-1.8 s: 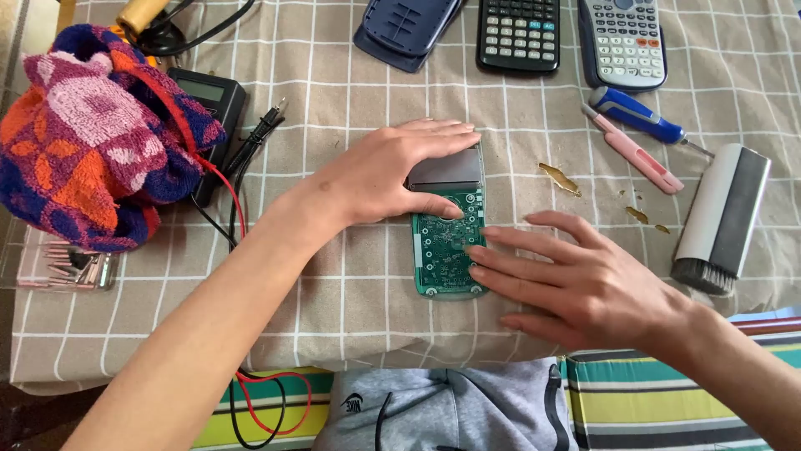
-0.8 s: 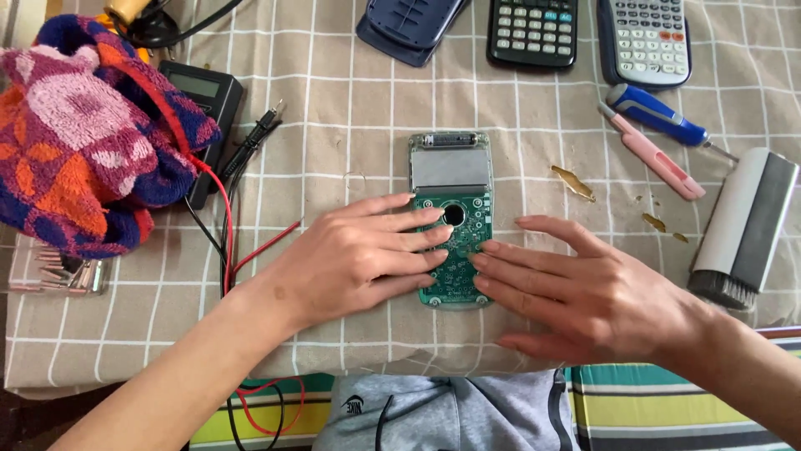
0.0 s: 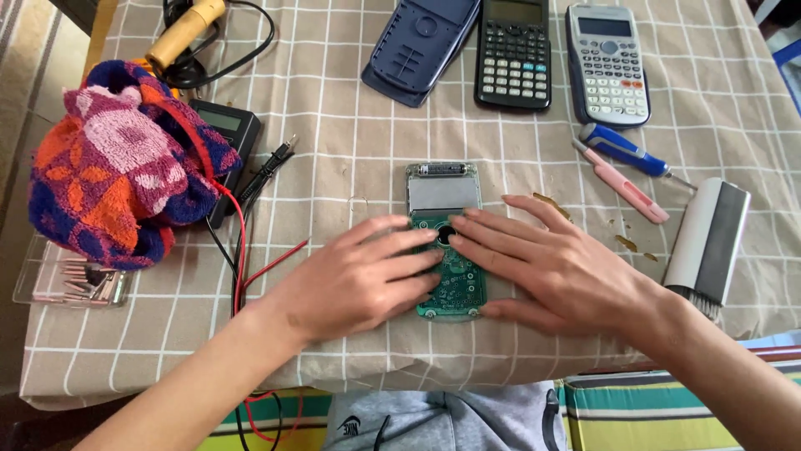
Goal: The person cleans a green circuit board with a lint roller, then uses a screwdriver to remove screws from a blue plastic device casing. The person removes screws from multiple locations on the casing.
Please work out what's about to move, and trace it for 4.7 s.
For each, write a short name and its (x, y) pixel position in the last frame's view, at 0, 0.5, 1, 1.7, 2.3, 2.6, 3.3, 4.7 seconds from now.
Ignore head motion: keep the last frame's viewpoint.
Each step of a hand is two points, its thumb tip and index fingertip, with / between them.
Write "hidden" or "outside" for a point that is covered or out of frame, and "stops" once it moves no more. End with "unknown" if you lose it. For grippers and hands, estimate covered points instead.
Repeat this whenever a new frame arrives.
white and black cleaning brush: (708, 246) (708, 246) (708, 246) (708, 246) (760, 243) (508, 147) (453, 148) (451, 129)
left hand: (427, 289)/(433, 283) (442, 369)/(459, 289) (456, 375)/(459, 290) (485, 372)/(481, 244) (415, 347)/(379, 248) (471, 388)/(461, 287) stops
right hand: (481, 313)/(452, 238) (482, 329)/(451, 236) (497, 337)/(474, 228) (637, 199)/(663, 166) (765, 218)/outside (471, 190)/(507, 120) (444, 197)/(440, 121) (412, 147)/(451, 88)

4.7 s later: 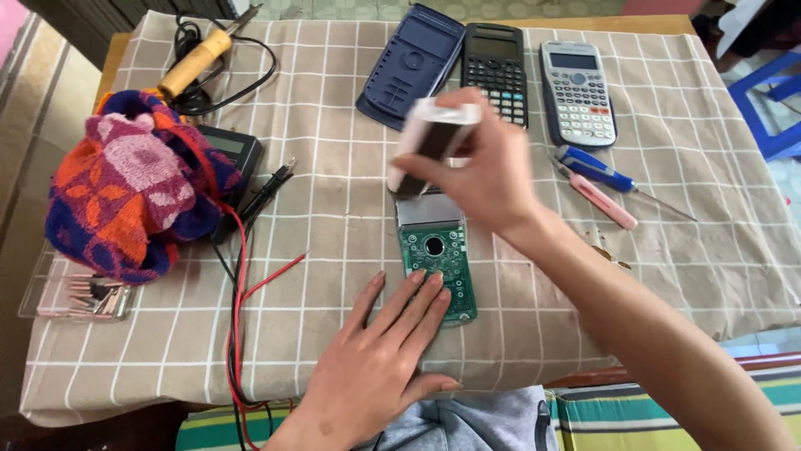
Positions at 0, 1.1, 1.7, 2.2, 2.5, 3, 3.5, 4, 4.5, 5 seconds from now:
white and black cleaning brush: (432, 147) (698, 236) stops
blue calculator back casing: (412, 63) (412, 63) (408, 40) (337, 165) (527, 319) (483, 302) (458, 264) (440, 245) stops
left hand: (460, 385)/(447, 291) (454, 200)/(423, 123) (415, 76)/(370, 27) (301, 212)/(319, 184) unknown
right hand: (401, 165)/(434, 114) (708, 186)/(710, 218) (732, 186)/(732, 198) (712, 213)/(729, 182) (588, 316)/(602, 243) (510, 335)/(543, 253) (479, 364)/(483, 255) (462, 332)/(460, 238) (454, 331)/(453, 248) (457, 332)/(452, 249)

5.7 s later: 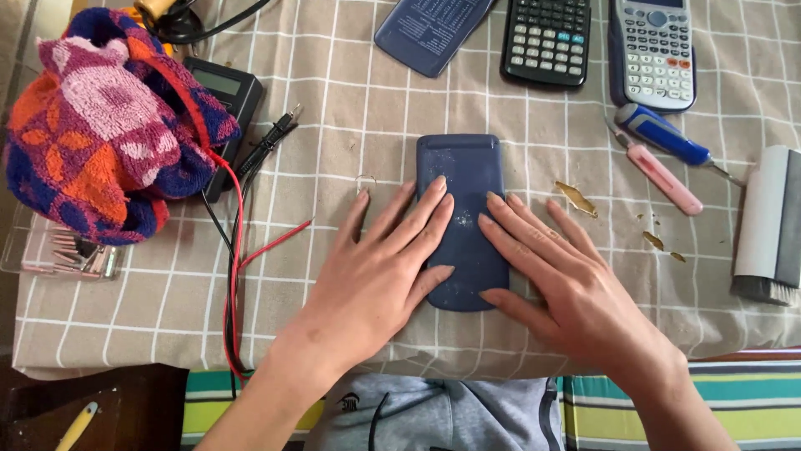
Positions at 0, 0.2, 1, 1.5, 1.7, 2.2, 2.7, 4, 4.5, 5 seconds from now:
blue calculator back casing: (462, 222) (463, 226) (434, 271) (418, 286) (413, 299) (415, 302) (414, 287) stops
blue slide cover with printed text: (432, 25) (432, 25) (432, 25) (453, 3) (436, 30) (449, 143) (440, 146) stops
left hand: (450, 274)/(451, 203) (446, 276)/(451, 206) (474, 196)/(459, 124) (471, 41)/outside (445, 71)/outside (442, 192)/(460, 91) (484, 353)/(480, 268) (478, 391)/(496, 281) (472, 391)/(496, 284) (462, 387)/(491, 285)
right hand: (485, 299)/(481, 220) (508, 273)/(484, 213) (431, 331)/(450, 271) (408, 341)/(426, 298) (407, 353)/(418, 313) (561, 184)/(561, 156) (549, 145)/(543, 131) (512, 159)/(513, 161) (516, 151)/(524, 154) (521, 155)/(530, 154)

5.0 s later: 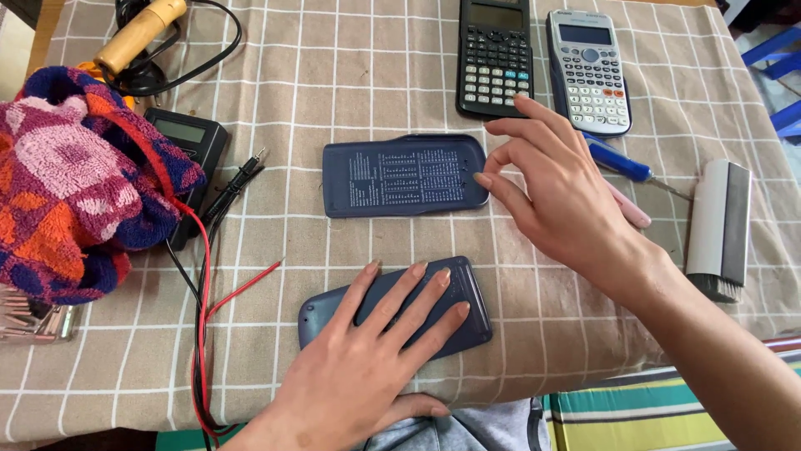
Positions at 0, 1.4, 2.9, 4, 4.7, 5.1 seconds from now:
left hand: (445, 412)/(464, 306) (458, 404)/(459, 307) (457, 404)/(459, 309) (455, 404)/(459, 307) (453, 375)/(456, 314) (460, 334)/(445, 319)
right hand: (481, 179)/(490, 178) (468, 263)/(460, 254) (475, 283)/(462, 261) (477, 292)/(462, 265) (648, 182)/(639, 158) (604, 166)/(609, 142)

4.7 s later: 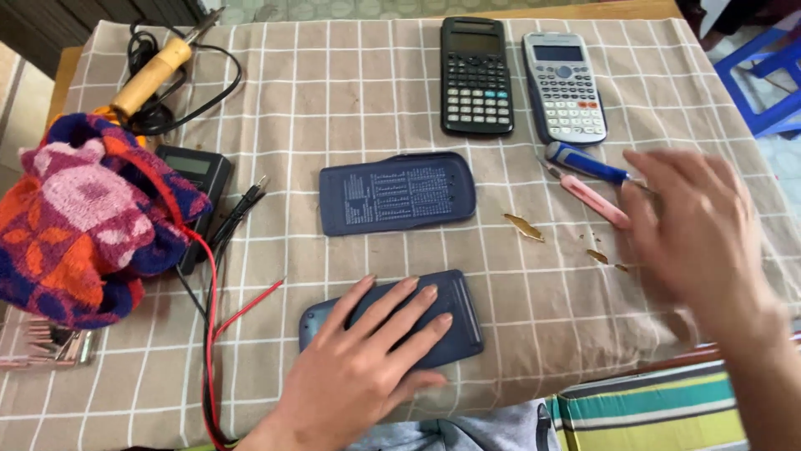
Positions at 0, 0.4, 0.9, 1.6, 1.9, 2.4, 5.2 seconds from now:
blue and grey screwdriver: (592, 165) (589, 162) (602, 156) (567, 169) (570, 171) (578, 171) hidden
left hand: (447, 375)/(447, 317) (452, 335)/(437, 323) (449, 325)/(454, 295) (451, 317)/(453, 294) (453, 318)/(453, 293) (452, 318)/(452, 294) (485, 262)/(487, 251)
right hand: (619, 184)/(609, 162) (581, 171)/(586, 149) (589, 158)/(631, 119) (548, 168)/(594, 127) (549, 173)/(575, 170) (558, 179)/(589, 143) unknown

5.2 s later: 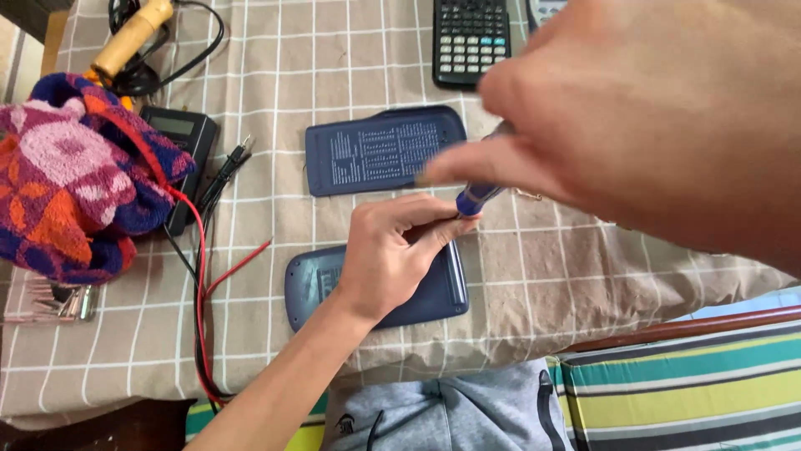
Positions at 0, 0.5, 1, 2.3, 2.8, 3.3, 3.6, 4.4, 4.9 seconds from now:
blue calculator back casing: (377, 284) (373, 287) (374, 290) (379, 296) (376, 290) (364, 292) (368, 298) stops
blue and grey screwdriver: hidden hidden (466, 186) hidden hidden (490, 196) (508, 214) (482, 216) (467, 218)
left hand: (473, 225)/(475, 213) (472, 230)/(473, 222) (470, 232)/(473, 221) (467, 232)/(461, 227) (457, 226)/(446, 225) (465, 234)/(460, 224) (475, 245)/(474, 230) (455, 232)/(453, 224) (466, 241)/(463, 234)

